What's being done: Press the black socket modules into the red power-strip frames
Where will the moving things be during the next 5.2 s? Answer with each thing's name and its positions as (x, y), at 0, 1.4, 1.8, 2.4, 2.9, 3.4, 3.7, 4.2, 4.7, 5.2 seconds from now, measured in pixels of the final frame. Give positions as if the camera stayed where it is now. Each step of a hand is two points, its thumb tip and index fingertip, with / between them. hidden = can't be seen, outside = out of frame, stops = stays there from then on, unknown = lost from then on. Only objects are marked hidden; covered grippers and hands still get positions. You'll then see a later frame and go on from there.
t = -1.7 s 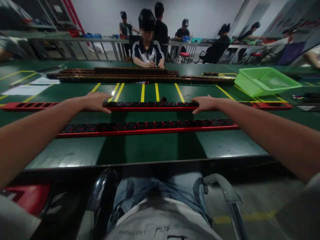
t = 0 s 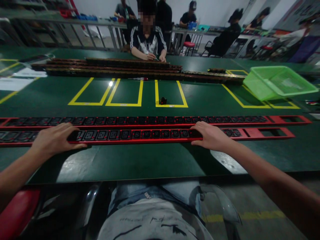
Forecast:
long red power-strip frame: (150, 121) (152, 101) (150, 94) (146, 92) (145, 91) (158, 81) (155, 90) (150, 90) (145, 103) (146, 106)
long red power-strip frame: (142, 135) (147, 122) stops
bunch of black socket modules: (150, 120) (152, 96) (150, 94) (147, 99) (151, 100) stops
left hand: (85, 140)/(80, 132) (115, 99)/(109, 100) unknown
right hand: (191, 142)/(190, 130) (191, 105)/(189, 102) (170, 102)/(170, 90) (173, 100)/(174, 92) (173, 104)/(172, 92) (189, 93)/(189, 82) (185, 99)/(184, 90) (181, 101)/(180, 91) (172, 106)/(178, 108) (175, 105)/(175, 105)

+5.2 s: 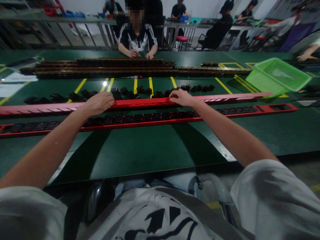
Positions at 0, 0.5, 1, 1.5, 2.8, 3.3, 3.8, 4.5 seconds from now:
long red power-strip frame: (142, 103) (143, 111) (138, 111) stops
long red power-strip frame: (145, 119) (145, 119) (145, 119) (145, 119) (144, 122) (147, 123) (197, 130) (193, 129)
bunch of black socket modules: (142, 93) (142, 93) (130, 92) (142, 95) stops
left hand: (114, 101)/(114, 105) (103, 103)/(104, 109) (60, 86)/(65, 92) (120, 82)/(125, 84) (140, 125)/(136, 119) unknown
right hand: (170, 101)/(170, 101) (181, 99)/(180, 102) (201, 81)/(200, 85) (161, 84)/(161, 86) (164, 128)/(166, 117) (167, 129)/(169, 119) (229, 135)/(226, 127) (151, 146)/(149, 143)

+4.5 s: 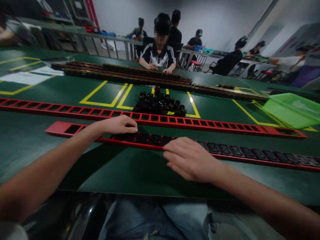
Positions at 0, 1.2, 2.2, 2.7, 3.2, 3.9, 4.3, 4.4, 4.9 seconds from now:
long red power-strip frame: (218, 149) (210, 141) stops
left hand: (138, 131)/(132, 134) (143, 137)/(141, 135) unknown
right hand: (171, 163)/(168, 158) (152, 169)/(147, 171) (150, 172)/(148, 173) (149, 172)/(147, 174) (148, 170)/(144, 171) (147, 168)/(143, 170) (147, 168)/(142, 169) (147, 168)/(142, 169) (149, 165)/(140, 168)

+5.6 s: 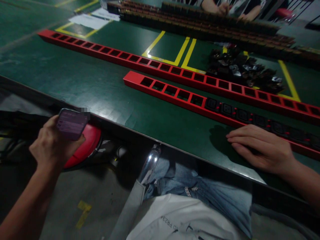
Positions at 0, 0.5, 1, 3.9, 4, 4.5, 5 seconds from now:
smartphone: (71, 125) (68, 125) (67, 125) (61, 139) (66, 139) (59, 137) (56, 140)
left hand: (83, 134)/(55, 114) (81, 135)/(53, 114) (80, 137)/(50, 114) (73, 143)/(50, 133) (74, 143)/(55, 133) (72, 143)/(47, 140) (70, 147)/(58, 145)

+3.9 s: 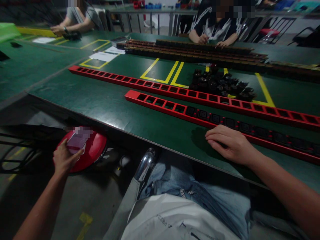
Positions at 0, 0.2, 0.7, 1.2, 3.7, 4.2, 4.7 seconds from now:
left hand: (83, 148)/(67, 139) (84, 148)/(71, 139) (82, 148)/(63, 146) (81, 151)/(72, 149) (91, 142)/(63, 132) unknown

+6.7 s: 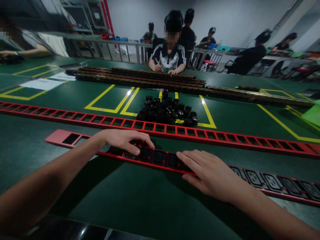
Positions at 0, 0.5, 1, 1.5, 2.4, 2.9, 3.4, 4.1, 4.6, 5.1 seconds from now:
left hand: (140, 156)/(154, 150) (145, 152)/(153, 150) (152, 153)/(153, 152) (154, 157)/(154, 153) (154, 157)/(154, 153) (155, 156)/(155, 153) (155, 155)/(154, 153) (155, 154)/(154, 154) (155, 157)/(155, 153) (148, 171)/(154, 152)

